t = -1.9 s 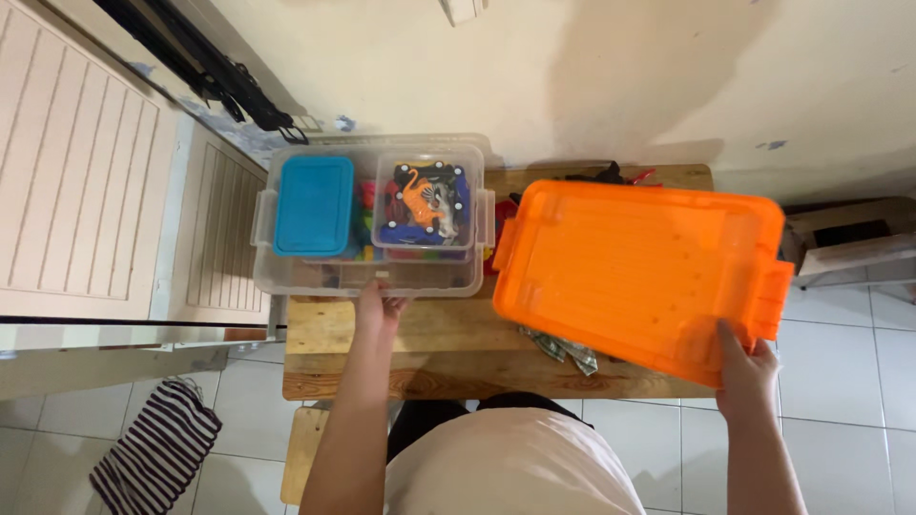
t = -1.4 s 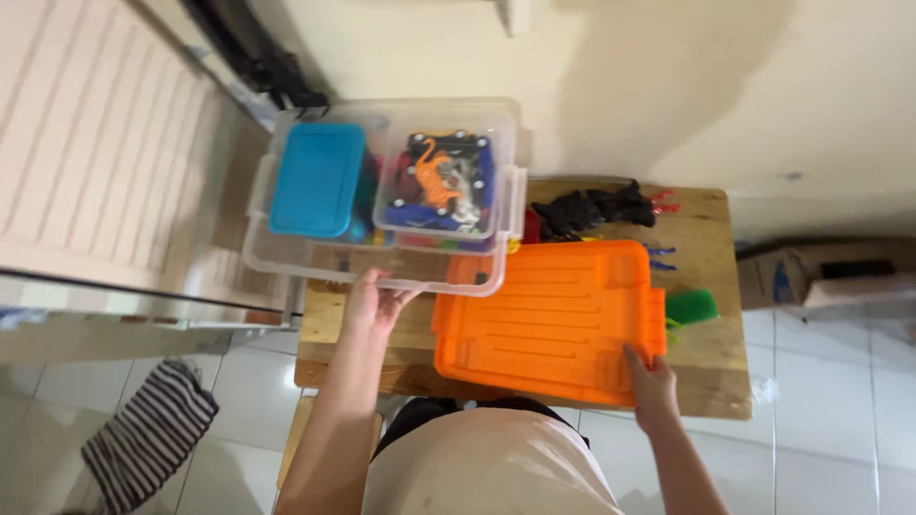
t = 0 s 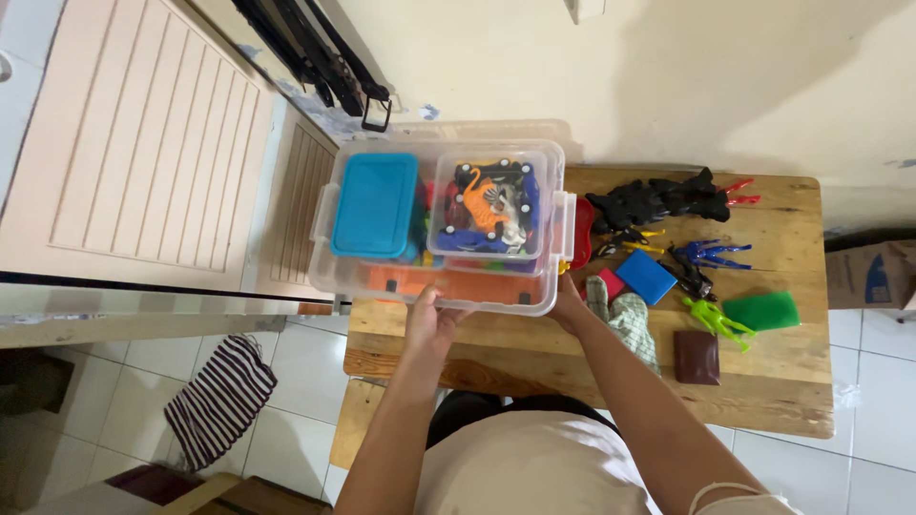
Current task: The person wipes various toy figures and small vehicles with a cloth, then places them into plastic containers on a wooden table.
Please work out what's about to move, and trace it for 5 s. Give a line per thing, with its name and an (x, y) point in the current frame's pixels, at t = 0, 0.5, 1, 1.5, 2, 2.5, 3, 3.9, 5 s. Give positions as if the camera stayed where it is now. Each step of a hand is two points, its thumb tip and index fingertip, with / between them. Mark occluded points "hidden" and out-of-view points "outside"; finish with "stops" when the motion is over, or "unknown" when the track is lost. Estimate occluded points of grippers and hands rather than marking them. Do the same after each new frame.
large clear storage box with toys: (441, 222) (449, 223) (450, 220) (451, 222) (465, 231) stops
red toy stove: (581, 232) (581, 232) (589, 236) (597, 240) (619, 306) (568, 366) (578, 357) (747, 375) (705, 342)
green checkered cloth: (627, 320) (627, 320) (627, 320) (627, 320) (627, 320) (627, 320) (625, 333) (776, 385) (744, 357)
left hand: (437, 288)/(445, 288) (448, 286)/(454, 284) (454, 288)/(452, 291) (464, 290)/(466, 292) (506, 310)/(505, 304) (573, 380)/(580, 332) (563, 360)/(589, 348) (702, 346)/(712, 331) (666, 321)/(680, 312)
right hand: (527, 295)/(543, 263) (549, 268)/(575, 259) (558, 271)/(560, 247) (588, 278)/(613, 257) (645, 348)/(640, 345) (588, 397)/(585, 405) (609, 353)/(636, 327) (742, 348)/(755, 322) (715, 320)/(720, 297)

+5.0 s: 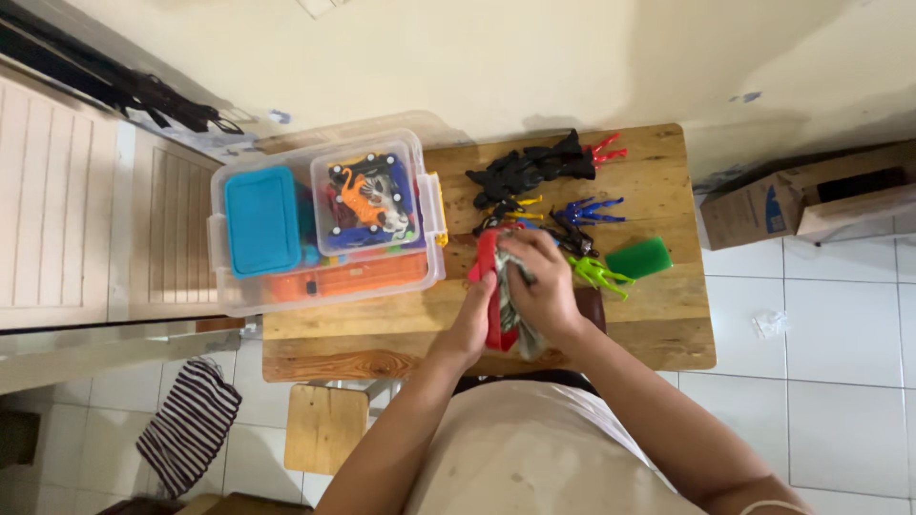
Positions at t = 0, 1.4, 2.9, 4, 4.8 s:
red toy stove: (494, 286) (489, 281) (461, 252) (464, 248) hidden
green checkered cloth: (515, 293) (489, 282) (470, 298) (460, 262) (466, 231)
left hand: (486, 273)/(513, 261) (470, 258)/(512, 258) (435, 240)/(485, 232) (434, 242)/(445, 229) (493, 275)/(494, 265)
right hand: (513, 263)/(505, 241) (508, 274)/(489, 244) (506, 299)/(483, 273) (517, 307)/(499, 276) (524, 273)/(500, 245)

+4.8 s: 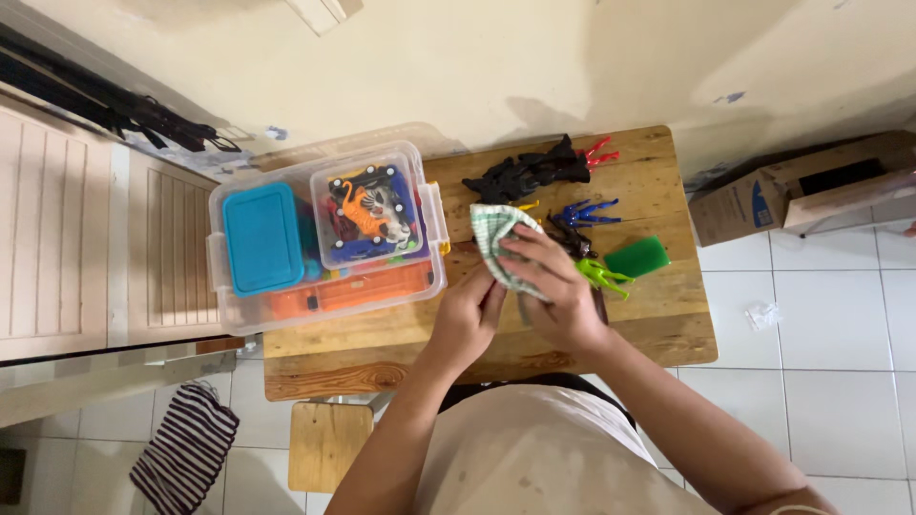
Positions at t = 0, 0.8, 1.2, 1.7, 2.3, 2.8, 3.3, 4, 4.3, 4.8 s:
red toy stove: hidden (517, 295) (467, 273) (443, 273) (495, 288) (500, 278) (459, 266) (492, 303) (498, 342) (454, 306)
green checkered cloth: (505, 246) (541, 266) (518, 309) (518, 298) (519, 293) (524, 312) (520, 282) (521, 305) (510, 302) (530, 308)
left hand: (506, 284)/(506, 275) (520, 306)/(493, 243) (467, 267)/(457, 236) (432, 264)/(433, 245) (502, 293)/(486, 239) (498, 293)/(473, 234) (457, 270)/(416, 238) (494, 309)/(460, 247) (514, 330)/(481, 261) (446, 323)/(421, 255)
right hand: (535, 281)/(511, 254) (555, 282)/(543, 247) (540, 297)/(517, 275) (539, 295)/(523, 269) (524, 278)/(517, 242) (534, 254)/(520, 236) (532, 302)/(536, 274) (524, 264)/(517, 229) (519, 279)/(504, 256) (503, 288)/(491, 279)

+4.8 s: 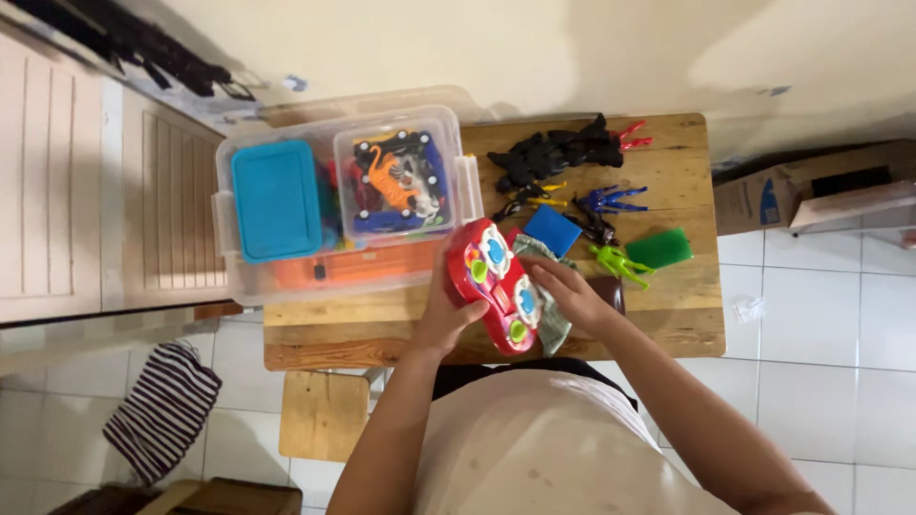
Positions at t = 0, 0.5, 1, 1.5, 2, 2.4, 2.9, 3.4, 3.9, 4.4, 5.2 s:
red toy stove: (494, 286) (441, 239) (420, 274) (436, 276) (428, 263) stops
green checkered cloth: (548, 293) (553, 304) (553, 304) (553, 304) (553, 304) (553, 304) (553, 304) (553, 304) (553, 304) (553, 304) (578, 267)
large black robot figure: (555, 152) (555, 152) (555, 152) (555, 152) (555, 152) (555, 152) (555, 152) (555, 152) (595, 190) (555, 257) (508, 255)
left hand: (489, 304)/(460, 231) (374, 272)/(356, 246) (371, 293)/(364, 285) (381, 294)/(374, 293) (433, 298)/(432, 289) (535, 323)/(535, 304) (549, 294)/(540, 272) (518, 299)/(512, 279) (537, 261)/(523, 235) (558, 279)/(540, 245) (493, 257)/(481, 242)
right hand: (536, 272)/(522, 261) (468, 270)/(470, 242) (442, 286)/(430, 270) (469, 278)/(465, 280) (480, 295)/(463, 285) (575, 310)/(572, 301) (535, 237)/(537, 216) (539, 190)/(541, 180) (651, 203)/(651, 193) (628, 238)/(638, 206) (589, 263)/(598, 252)

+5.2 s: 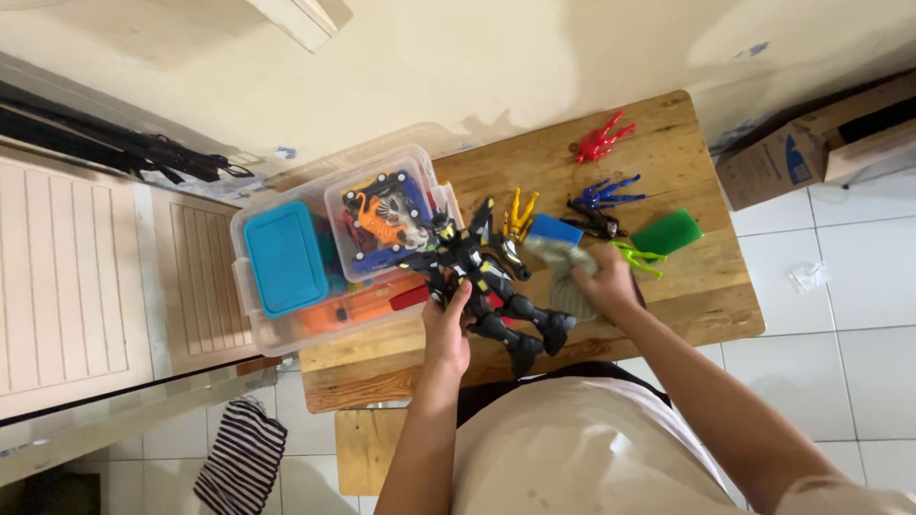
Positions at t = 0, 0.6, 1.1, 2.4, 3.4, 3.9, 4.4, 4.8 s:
green checkered cloth: (567, 275) (543, 255) (552, 260) (550, 264) (522, 234) (478, 239) (505, 307) (486, 294)
large black robot figure: (481, 279) (524, 306) (513, 303) (500, 294) (490, 289) (481, 300) (432, 263) (411, 255)
left hand: (467, 283)/(457, 270) (528, 326)/(522, 295) (500, 298)/(510, 281) (451, 272)/(487, 263) (415, 265)/(468, 240) (438, 262)/(473, 234) (371, 278)/(407, 235) (345, 289)/(383, 228)
right hand: (576, 269)/(584, 255) (549, 280)/(545, 238) (557, 257)/(555, 215) (536, 230)/(523, 215) (525, 248)/(528, 209) (500, 296)/(483, 253) (543, 303)/(523, 275) (510, 342)/(481, 319)

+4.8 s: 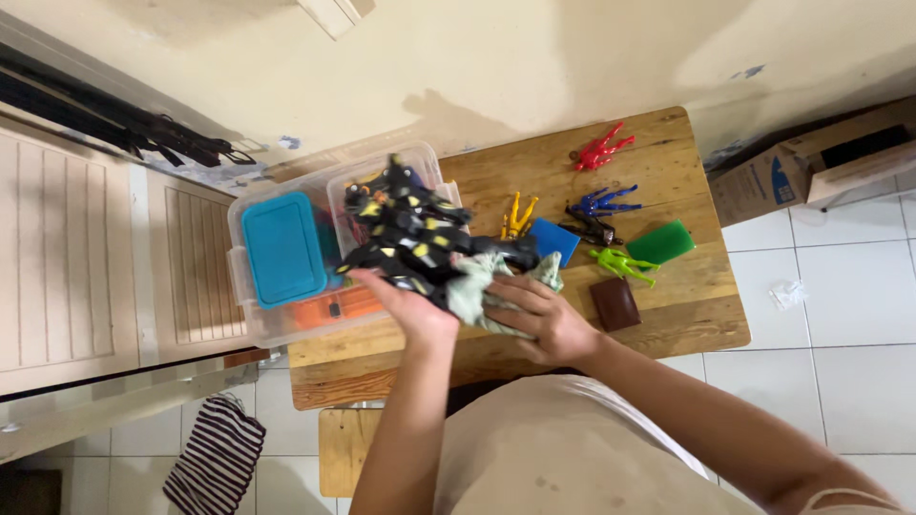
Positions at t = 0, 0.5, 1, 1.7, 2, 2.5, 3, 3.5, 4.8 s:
green checkered cloth: (494, 286) (500, 210) (550, 251) (564, 241) (543, 201) (568, 266) (511, 256) (490, 266) (539, 208)
large black robot figure: (419, 243) (468, 268) (433, 267) (444, 262) (510, 277) (512, 265) (471, 255) (456, 240) (491, 267)
left hand: (352, 275)/(391, 215) (413, 278)/(439, 231) (362, 294)/(396, 238) (368, 273)/(411, 225) (440, 245)/(490, 234) (454, 235)/(451, 220) (434, 247)/(467, 217) (406, 244)/(451, 209) (447, 272)/(474, 237)
right hand: (515, 336)/(489, 311) (503, 288)/(502, 244) (563, 268)/(563, 236) (599, 254)/(585, 229) (581, 201)/(574, 186) (537, 259)/(534, 231) (547, 298)/(510, 258) (534, 309)/(491, 290) (568, 239)/(558, 209)

